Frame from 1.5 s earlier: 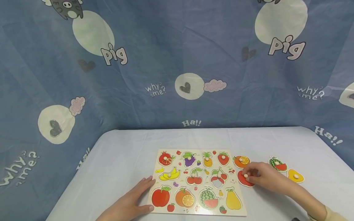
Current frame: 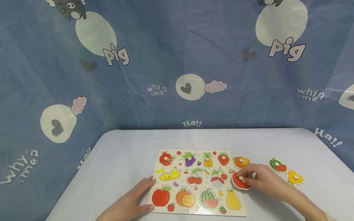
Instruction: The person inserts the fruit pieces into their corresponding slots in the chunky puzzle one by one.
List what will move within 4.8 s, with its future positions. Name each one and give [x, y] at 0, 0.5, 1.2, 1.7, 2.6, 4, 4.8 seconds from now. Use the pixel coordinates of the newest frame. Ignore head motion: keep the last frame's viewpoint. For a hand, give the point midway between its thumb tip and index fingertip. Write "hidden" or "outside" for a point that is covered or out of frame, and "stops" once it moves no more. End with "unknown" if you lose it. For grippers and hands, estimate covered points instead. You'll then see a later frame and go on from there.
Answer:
red apple puzzle piece: [241, 180] [235, 182] [224, 181] [215, 183] [200, 187] [173, 190] [163, 193]
right hand: [233, 179] [229, 180] [217, 180] [208, 181] [193, 185] [167, 188] [158, 191]

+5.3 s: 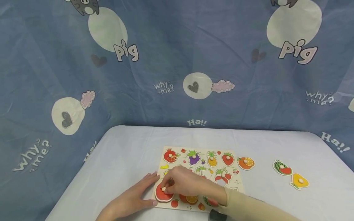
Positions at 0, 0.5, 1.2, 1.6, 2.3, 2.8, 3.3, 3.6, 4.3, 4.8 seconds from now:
right hand: [159, 190] [158, 191] [159, 191] [162, 188] [177, 180] [191, 176] [203, 172] [210, 168] [227, 162] [234, 159]

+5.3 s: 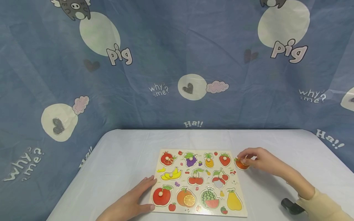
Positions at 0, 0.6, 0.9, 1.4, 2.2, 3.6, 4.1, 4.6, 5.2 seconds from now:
orange fruit puzzle piece: [243, 163] [243, 163] [243, 163] [243, 164] [244, 165] [247, 170] [244, 172] [240, 173] [235, 175]
right hand: [234, 159] [234, 161] [236, 162] [235, 162] [237, 163] [238, 168] [235, 170] [232, 172] [228, 174]

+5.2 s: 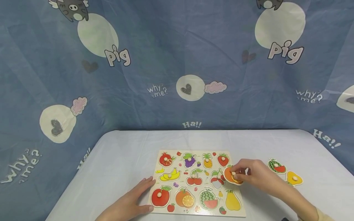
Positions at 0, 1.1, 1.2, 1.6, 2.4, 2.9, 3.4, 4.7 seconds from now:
orange fruit puzzle piece: [233, 175] [219, 177] [218, 178] [211, 181] [199, 185] [193, 187] [187, 194] [185, 199]
right hand: [226, 174] [212, 177] [211, 177] [204, 181] [192, 184] [186, 187] [181, 192] [178, 197]

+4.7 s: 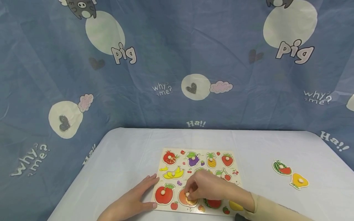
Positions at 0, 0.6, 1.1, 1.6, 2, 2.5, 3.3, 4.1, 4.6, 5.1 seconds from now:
right hand: [182, 195] [183, 195] [190, 188] [199, 187] [210, 183] [220, 182] [234, 180] [252, 177] [260, 173] [268, 169]

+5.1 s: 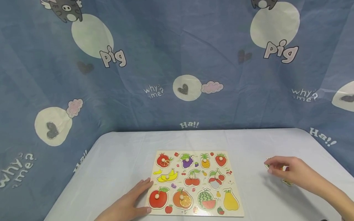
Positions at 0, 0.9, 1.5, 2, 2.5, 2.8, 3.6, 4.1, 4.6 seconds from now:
watermelon puzzle piece: [273, 165] [273, 165] [274, 164] [274, 164] [271, 166] [267, 166] [261, 166] [257, 167] [251, 170]
right hand: [260, 167] [267, 164] [266, 166] [266, 165] [264, 166] [260, 165] [253, 165] [248, 166] [243, 170]

